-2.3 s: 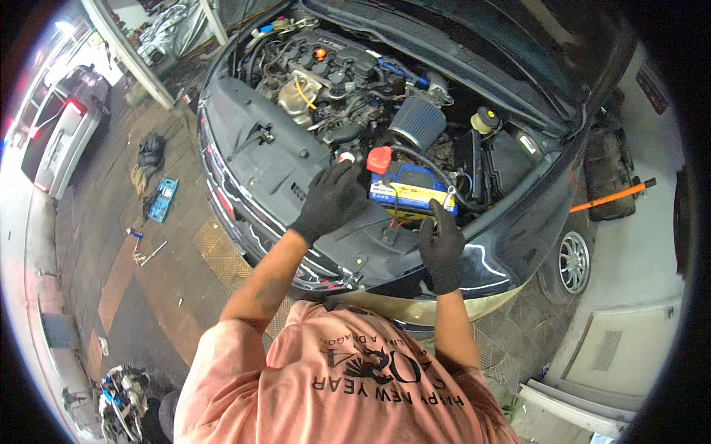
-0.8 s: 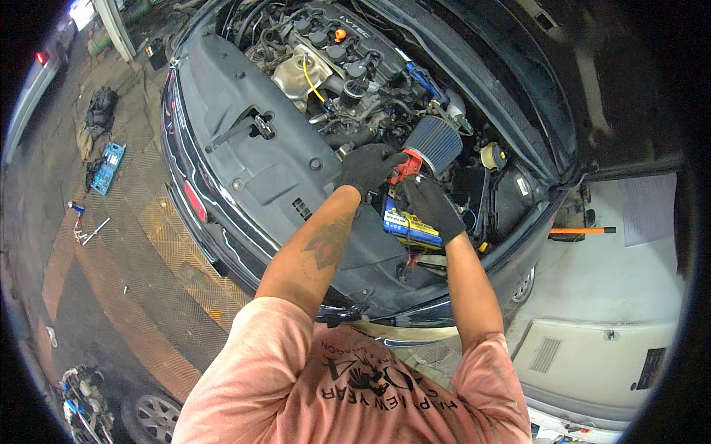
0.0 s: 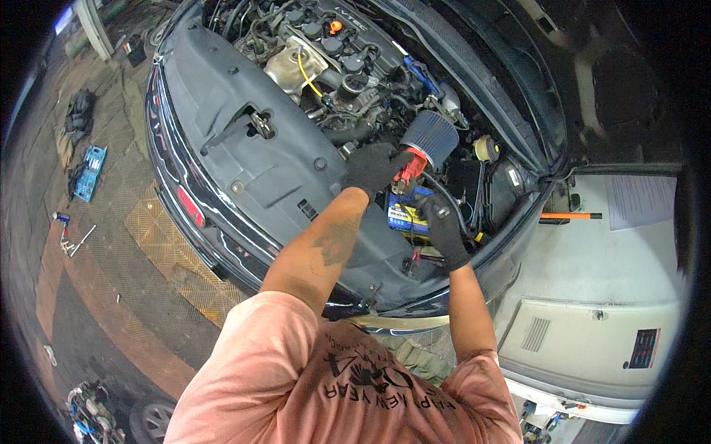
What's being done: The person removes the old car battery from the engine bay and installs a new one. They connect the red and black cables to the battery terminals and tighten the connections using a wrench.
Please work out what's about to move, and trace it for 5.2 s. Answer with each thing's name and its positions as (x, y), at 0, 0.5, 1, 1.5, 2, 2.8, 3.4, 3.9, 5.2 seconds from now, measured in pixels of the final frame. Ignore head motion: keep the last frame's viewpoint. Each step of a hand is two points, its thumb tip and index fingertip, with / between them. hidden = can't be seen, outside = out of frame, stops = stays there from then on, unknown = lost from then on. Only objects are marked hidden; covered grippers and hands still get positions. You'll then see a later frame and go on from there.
small silver wrench: (433, 209) (418, 205) (403, 202) (406, 199) (426, 196) (421, 176) (441, 215) (412, 164) (417, 207)
red battery terminal cover: (412, 168) (410, 166) (411, 168) (412, 168) (412, 169) (406, 175) (401, 180) (404, 159) (415, 168)
red wire with black fuse holder: (411, 262) (411, 262) (411, 262) (411, 262) (411, 262) (411, 262) (369, 222) (370, 209) (375, 211)
left hand: (408, 159)/(390, 155) (405, 158)/(391, 152) (406, 160)/(391, 152) (406, 162)/(391, 153) (406, 163)/(391, 153) (392, 180)/(388, 169) (397, 195)/(395, 159) (399, 161)/(375, 163) (406, 164)/(391, 160)
right hand: (417, 215)/(416, 202) (412, 191)/(407, 180) (398, 210)/(403, 198) (401, 205)/(403, 200) (421, 202)/(424, 197) (402, 179)/(401, 162) (427, 209)/(420, 207) (400, 171)/(401, 168) (421, 221)/(419, 204)

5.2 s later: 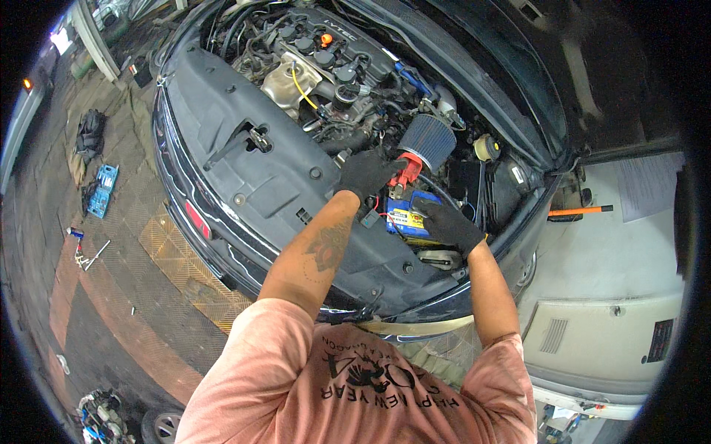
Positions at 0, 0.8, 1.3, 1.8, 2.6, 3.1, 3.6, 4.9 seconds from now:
small silver wrench: (416, 209) (408, 199) (396, 204) (395, 210) (426, 205) (441, 196) (421, 206) (427, 175)
right hand: (420, 222)/(417, 206) (408, 212)/(411, 204) (392, 215)/(399, 203) (383, 225)/(396, 216) (424, 211)/(424, 204) (433, 193)/(431, 191) (414, 205)/(412, 201) (411, 174)/(401, 173)

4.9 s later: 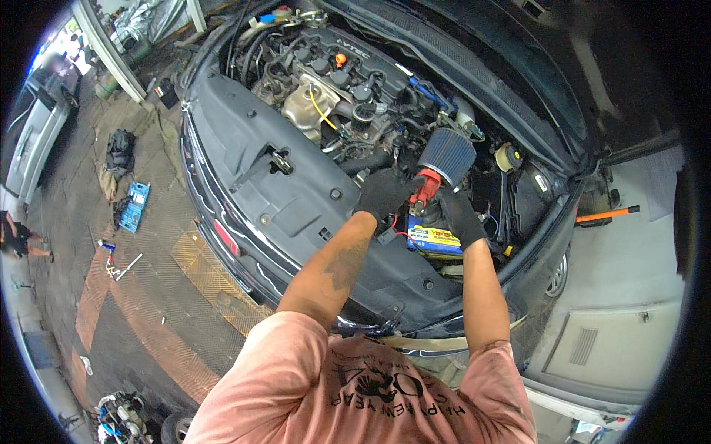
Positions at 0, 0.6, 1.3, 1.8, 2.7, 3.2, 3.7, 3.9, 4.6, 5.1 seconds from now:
red battery terminal cover: (428, 185) (422, 180) (418, 186) (424, 184) (431, 181) (439, 176) (441, 175) (437, 177) (428, 186) (427, 186)
left hand: (417, 184)/(400, 185) (364, 175)/(372, 180) (418, 191)/(412, 176) (421, 177)/(403, 177) (425, 169)/(435, 178) (425, 174)/(416, 178) (427, 172)/(412, 177) (425, 171)/(415, 180) (421, 180)/(409, 176) (422, 175)/(401, 181)
right hand: (435, 191)/(426, 190) (429, 193)/(427, 189) (432, 198)/(431, 193) (436, 202)/(434, 196) (431, 213)/(427, 199) (442, 206)/(438, 191) (430, 202)/(433, 189) (424, 197)/(429, 186) (437, 217)/(438, 200) (437, 202)/(436, 201)

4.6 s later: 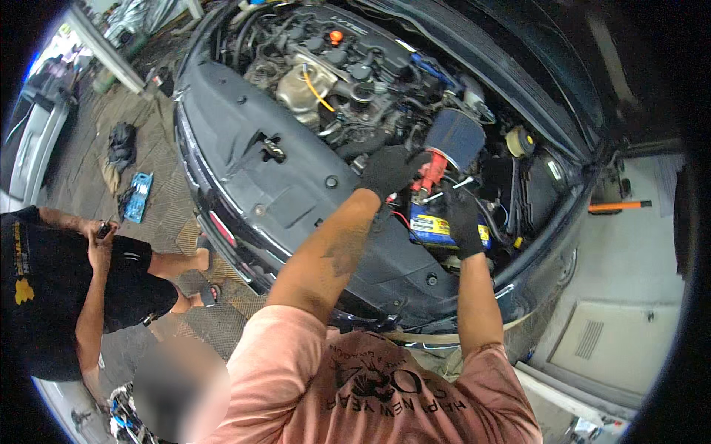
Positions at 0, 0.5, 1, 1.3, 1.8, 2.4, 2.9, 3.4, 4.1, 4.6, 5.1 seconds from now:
small silver wrench: (453, 186) (453, 187) (453, 184) (448, 185) (447, 186) (439, 194) (433, 214) (452, 180) (450, 183) (425, 229) (459, 189)
right hand: (442, 204)/(443, 186) (442, 189)/(442, 188) (441, 187)/(439, 185) (435, 189)/(435, 186) (435, 190)/(431, 188) (430, 207)/(430, 196) (419, 218)/(416, 204) (442, 182)/(438, 186) (434, 187)/(434, 193) (426, 230)/(422, 215) (448, 190)/(444, 190)

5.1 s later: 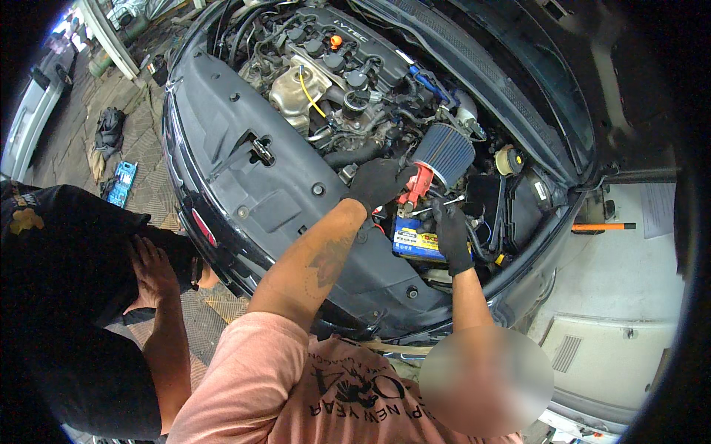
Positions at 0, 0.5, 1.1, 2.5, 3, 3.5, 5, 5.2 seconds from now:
small silver wrench: (446, 203) (441, 203) (447, 221) (437, 200) (439, 210) (436, 200) (441, 215) (432, 220)
right hand: (434, 204)/(430, 203) (432, 200)/(427, 204) (428, 228)/(428, 213) (431, 198)/(428, 204) (428, 213)/(426, 208) (435, 197)/(430, 202) (445, 209)/(436, 211) (435, 220)/(431, 218)

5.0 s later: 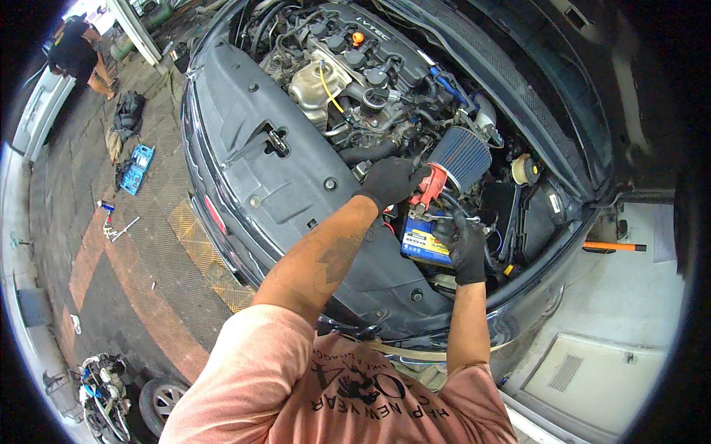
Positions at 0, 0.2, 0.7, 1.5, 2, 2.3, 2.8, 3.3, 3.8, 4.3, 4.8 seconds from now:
left hand: (427, 173)/(410, 175) (428, 173)/(413, 174) (428, 172)/(412, 177) (427, 169)/(414, 172) (427, 172)/(416, 174) (429, 175)/(418, 176) (435, 176)/(425, 177) (433, 176)/(425, 176) (423, 171)/(416, 170) stops
right hand: (458, 213)/(449, 214) (446, 223)/(443, 222) (438, 232)/(443, 226) (452, 220)/(443, 218) (455, 217)/(445, 217) (451, 220)/(443, 219) (453, 215)/(457, 205) (446, 210)/(447, 197) (438, 217)/(435, 212) (436, 219)/(435, 212) (463, 215)/(446, 219)

